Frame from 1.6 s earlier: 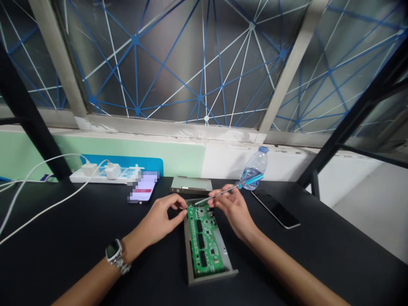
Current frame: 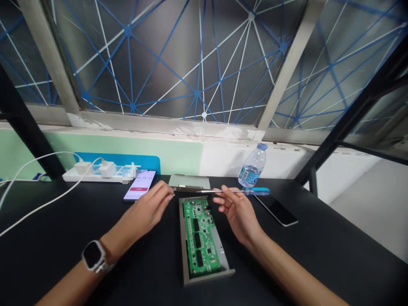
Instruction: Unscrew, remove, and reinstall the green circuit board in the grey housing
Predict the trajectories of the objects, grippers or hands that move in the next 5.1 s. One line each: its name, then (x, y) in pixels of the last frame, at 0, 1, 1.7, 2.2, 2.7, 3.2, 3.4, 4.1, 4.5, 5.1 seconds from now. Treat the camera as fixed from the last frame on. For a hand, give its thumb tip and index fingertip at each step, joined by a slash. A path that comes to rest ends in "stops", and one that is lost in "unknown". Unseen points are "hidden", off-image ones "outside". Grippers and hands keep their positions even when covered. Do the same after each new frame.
blue-handled screwdriver: (235, 191) (230, 192) (260, 180) (254, 174) (202, 164) (204, 168) stops
grey housing with green circuit board: (202, 240) (202, 240) (204, 248) (205, 252) (202, 244) stops
small silver screw: (174, 194) hidden (155, 208) stops
left hand: (170, 198)/(173, 201) (160, 208)/(167, 205) (217, 247)/(215, 244) (197, 204)/(203, 205) (198, 196)/(204, 191) (200, 197)/(207, 192) (199, 197)/(206, 193) (200, 198)/(202, 196) (192, 201)/(199, 195) (187, 199)/(197, 199)
right hand: (222, 188)/(224, 193) (217, 191)/(220, 196) (241, 177)/(243, 181) (234, 180)/(238, 182) (196, 177)/(196, 174) (198, 180)/(197, 179) (198, 180)/(197, 180) (200, 168)/(211, 173) (197, 166)/(209, 174) (198, 167)/(203, 171)

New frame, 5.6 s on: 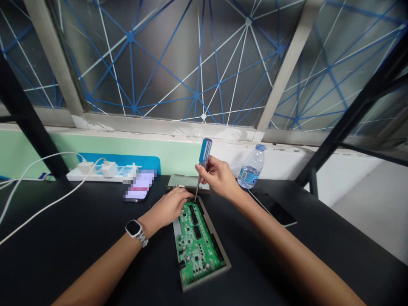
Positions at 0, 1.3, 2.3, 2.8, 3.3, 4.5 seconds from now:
left hand: (186, 199)/(195, 198) (200, 192)/(204, 192) (199, 193)/(200, 193) (199, 192)/(198, 201) (199, 194)/(200, 194) (203, 193)/(201, 198)
right hand: (197, 167)/(201, 171) (193, 178)/(200, 182) (194, 180)/(198, 181) (190, 183)/(189, 181) (196, 181)/(199, 182) (192, 184)/(192, 183)

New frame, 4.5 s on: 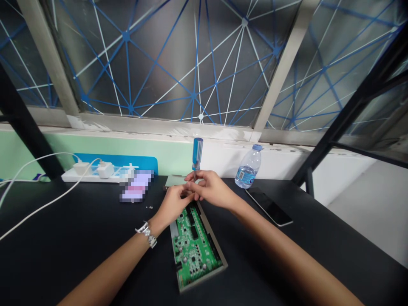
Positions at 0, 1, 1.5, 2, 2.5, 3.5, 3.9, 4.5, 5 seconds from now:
blue-handled screwdriver: (196, 170) (219, 193) (217, 197) (216, 198) (218, 197) (217, 196) (218, 195) (181, 162) (177, 168)
small silver screw: hidden (178, 207) (179, 207) (178, 204) (153, 201) (153, 207) hidden hidden hidden
left hand: (199, 194)/(198, 198) (176, 208)/(177, 210) (176, 207)/(177, 210) (174, 207)/(176, 209) (151, 198)/(152, 203) (149, 203)/(156, 204) (159, 198)/(162, 197) (180, 190)/(182, 191) (175, 196)/(178, 196)
right hand: (188, 184)/(188, 183) (207, 196)/(215, 194) (205, 198)/(213, 196) (205, 196)/(209, 200) (206, 195)/(210, 199) (203, 199)/(206, 203) (206, 195)/(209, 199) (174, 169)/(179, 171) (171, 175)/(176, 178)

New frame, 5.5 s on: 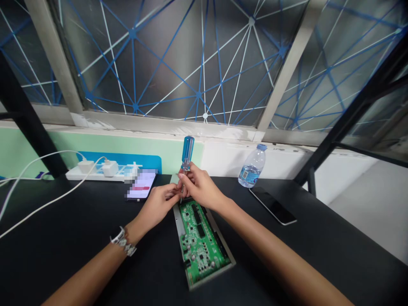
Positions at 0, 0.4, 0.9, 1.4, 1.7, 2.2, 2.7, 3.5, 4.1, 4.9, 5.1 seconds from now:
left hand: (182, 196)/(185, 195) (185, 195)/(184, 196) (179, 199)/(187, 202) (182, 198)/(190, 200) (182, 198)/(191, 201) (182, 198)/(192, 201) (184, 198)/(191, 198) (189, 192)/(194, 189) (188, 192)/(195, 184) (188, 192)/(193, 190) (188, 192)/(193, 191)
right hand: (180, 176)/(180, 176) (178, 175)/(186, 171) (182, 169)/(193, 172) (187, 167)/(198, 173) (187, 169)/(196, 173) (186, 170)/(195, 173) (187, 171)/(196, 173) (183, 166)/(196, 172) (186, 167)/(180, 167) (184, 177)/(186, 172) (184, 180)/(187, 182)

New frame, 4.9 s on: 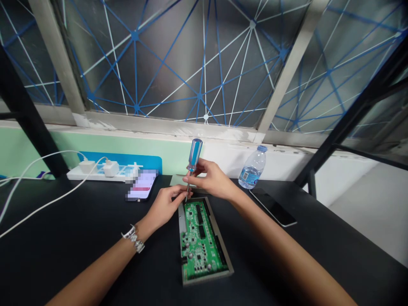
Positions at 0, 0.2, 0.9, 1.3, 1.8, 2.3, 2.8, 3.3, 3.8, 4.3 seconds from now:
left hand: (189, 193)/(194, 191) (189, 193)/(194, 192) (193, 191)/(192, 198) (190, 195)/(194, 193) (191, 193)/(190, 200) (189, 194)/(192, 194) (190, 194)/(189, 202) (187, 193)/(187, 191) (190, 195)/(188, 201) (189, 193)/(188, 194)
right hand: (186, 178)/(187, 173) (186, 181)/(188, 182) (182, 182)/(183, 184) (187, 182)/(191, 182) (182, 186)/(182, 186) (186, 181)/(190, 182) (179, 187)/(180, 191) (189, 180)/(189, 178) (179, 186)/(181, 187) (186, 182)/(185, 181)

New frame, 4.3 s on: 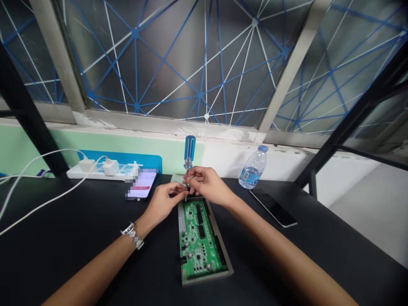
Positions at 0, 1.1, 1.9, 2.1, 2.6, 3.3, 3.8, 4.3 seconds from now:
blue-handled screwdriver: (187, 168) (221, 173) (228, 195) stops
small silver screw: hidden hidden (190, 206) (190, 205) (190, 204) (191, 202) (186, 194) (162, 202)
left hand: (189, 193)/(188, 194) (184, 198)/(186, 201) (188, 206)/(190, 209) (188, 207)/(190, 205) (189, 205)/(188, 207) (188, 205)/(189, 208) (182, 197)/(184, 201) (159, 202)/(160, 206)
right hand: (186, 181)/(185, 181) (208, 180)/(214, 179) (215, 197)/(225, 195) (215, 196)/(225, 195) (216, 197)/(225, 196) (216, 193)/(219, 200) (221, 190)/(222, 198) (218, 191)/(220, 202)

